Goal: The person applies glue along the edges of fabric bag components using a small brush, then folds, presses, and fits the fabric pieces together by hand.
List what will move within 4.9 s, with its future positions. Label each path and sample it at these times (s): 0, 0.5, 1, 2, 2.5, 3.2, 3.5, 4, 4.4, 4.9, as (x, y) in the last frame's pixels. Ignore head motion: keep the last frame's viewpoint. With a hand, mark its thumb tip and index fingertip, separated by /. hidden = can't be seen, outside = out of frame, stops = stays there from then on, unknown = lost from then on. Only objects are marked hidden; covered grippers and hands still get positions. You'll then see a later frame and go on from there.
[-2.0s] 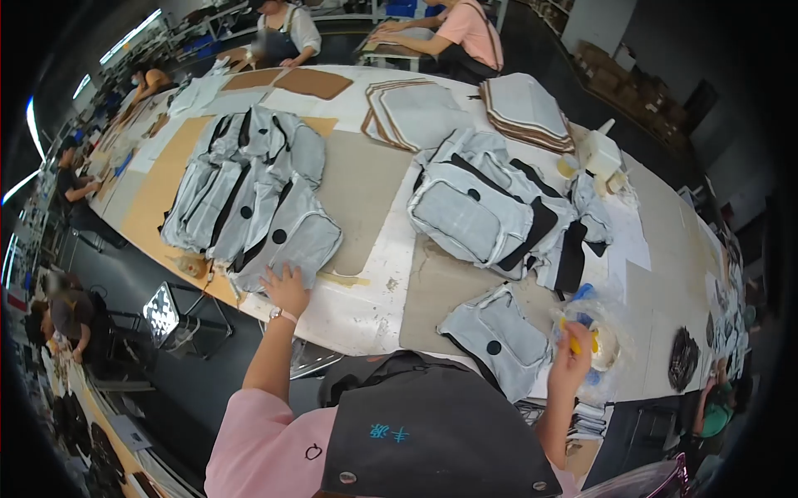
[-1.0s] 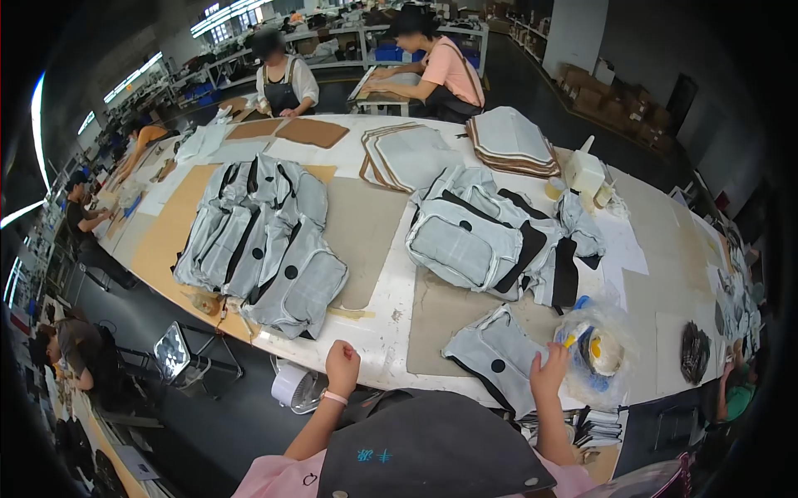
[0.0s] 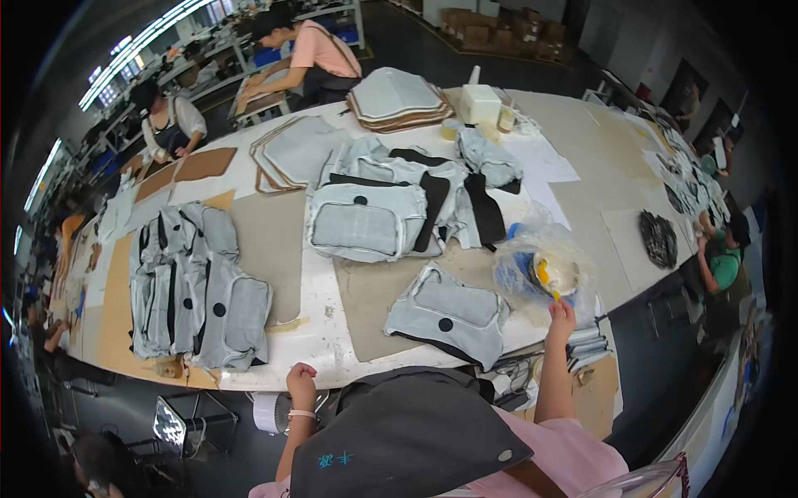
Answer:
small yellow glue brush: (552, 290) hidden hidden hidden hidden (547, 309) stops
gray fabric bag piece with black flap: (368, 222) (368, 222) (368, 222) (352, 206) (284, 317) (257, 345) (276, 318) (260, 333) (269, 336) (292, 332)
left hand: (305, 372)/(310, 370) (312, 371)/(314, 373) (305, 378)/(304, 382) (278, 449)/(287, 454) (254, 405)/(278, 384) (269, 377)/(269, 364) (301, 376)/(299, 348) (284, 367)/(281, 339) (309, 368)/(290, 342) (310, 355)/(304, 337)
right hand: (559, 303)/(560, 299) (554, 299)/(560, 293) (528, 248)/(537, 237) (373, 249)/(377, 243) (310, 312)/(308, 307) (348, 308)/(340, 290) (325, 335)/(326, 339) (289, 371)/(284, 352) (294, 368)/(291, 356) (309, 360)/(307, 348)

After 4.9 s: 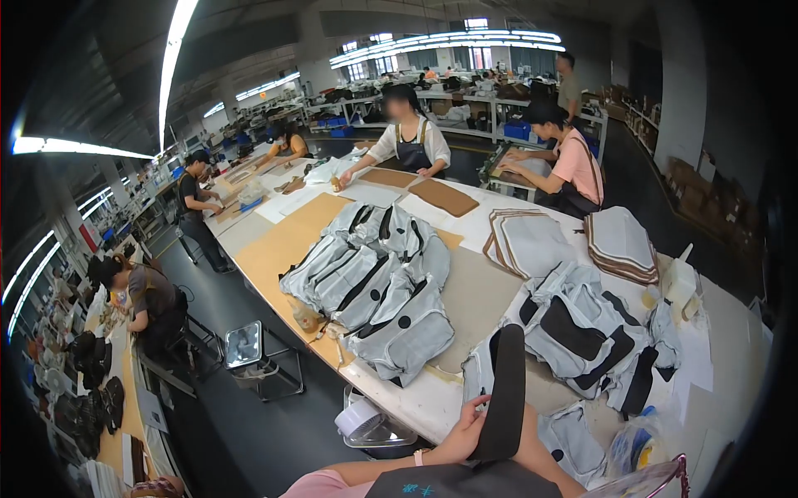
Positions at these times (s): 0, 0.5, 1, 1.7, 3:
gray fabric bag piece with black flap: (495, 388) (503, 390) (505, 366) (493, 378) (527, 372)
left hand: (487, 413)/(488, 397) (482, 417)/(480, 396) (441, 380)/(440, 370) (505, 392)/(508, 364) (479, 412)/(478, 385)
right hand: (487, 416)/(491, 406) (496, 420)/(503, 408) (553, 398)/(559, 372) (553, 380)/(551, 381) (532, 384)/(529, 376)

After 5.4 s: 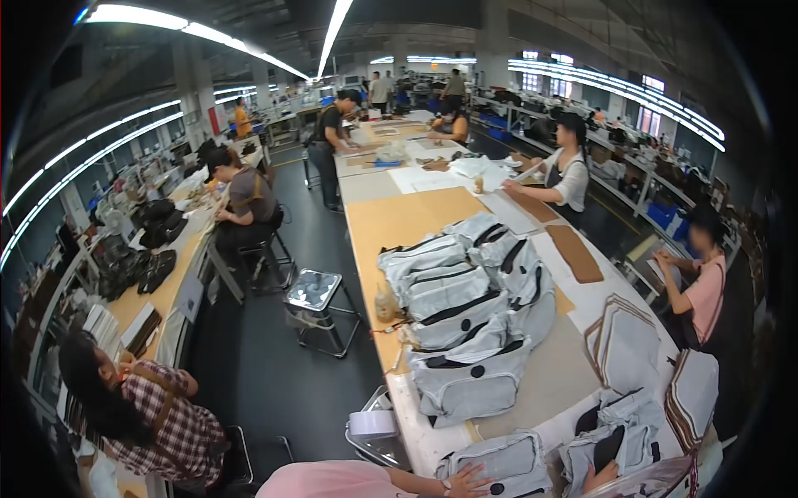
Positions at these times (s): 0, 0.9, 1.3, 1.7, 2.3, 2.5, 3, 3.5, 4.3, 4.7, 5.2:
gray fabric bag piece with black flap: (499, 463) outside stops
gray fabric bag piece with black flap: (608, 446) (531, 463) (502, 482) (492, 485) (532, 497) outside (510, 495) outside outside outside outside
left hand: (477, 496)/(491, 483) outside outside/(492, 486) outside/(481, 485) outside/(460, 473) outside outside outside/(493, 491) outside/(496, 490) outside outside
right hand: (594, 470)/(612, 464) outside outside outside outside outside outside outside outside outside outside

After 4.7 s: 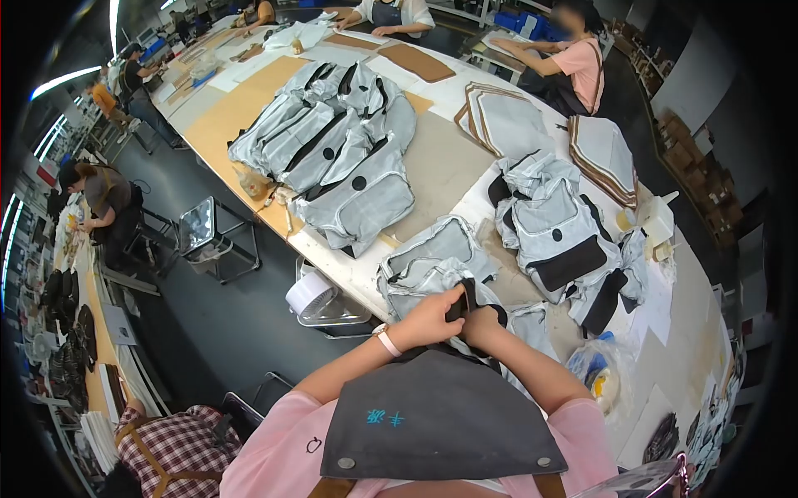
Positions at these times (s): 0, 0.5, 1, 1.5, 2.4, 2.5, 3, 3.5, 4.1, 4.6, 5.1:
gray fabric bag piece with black flap: (459, 299) (458, 288) (440, 287) (452, 288) (449, 277) stops
gray fabric bag piece with black flap: (556, 234) (556, 234) (556, 234) (556, 234) (556, 234) (556, 234) (558, 236) (576, 215) (504, 287) (485, 275) (483, 270)
left hand: (463, 324)/(466, 286) (472, 313)/(458, 292) (410, 299)/(402, 288) (421, 260)/(412, 251) (582, 426)/(591, 419) (529, 463)/(571, 452) unknown
right hand: (462, 326)/(466, 324) (437, 318)/(442, 315) (446, 345)/(449, 349) (490, 334)/(493, 332) (570, 269)/(585, 273) (573, 269)/(588, 274) (587, 261)/(587, 264) (589, 231)/(584, 247) (522, 303)/(525, 321) (485, 330)/(492, 330) (479, 281)/(478, 276)

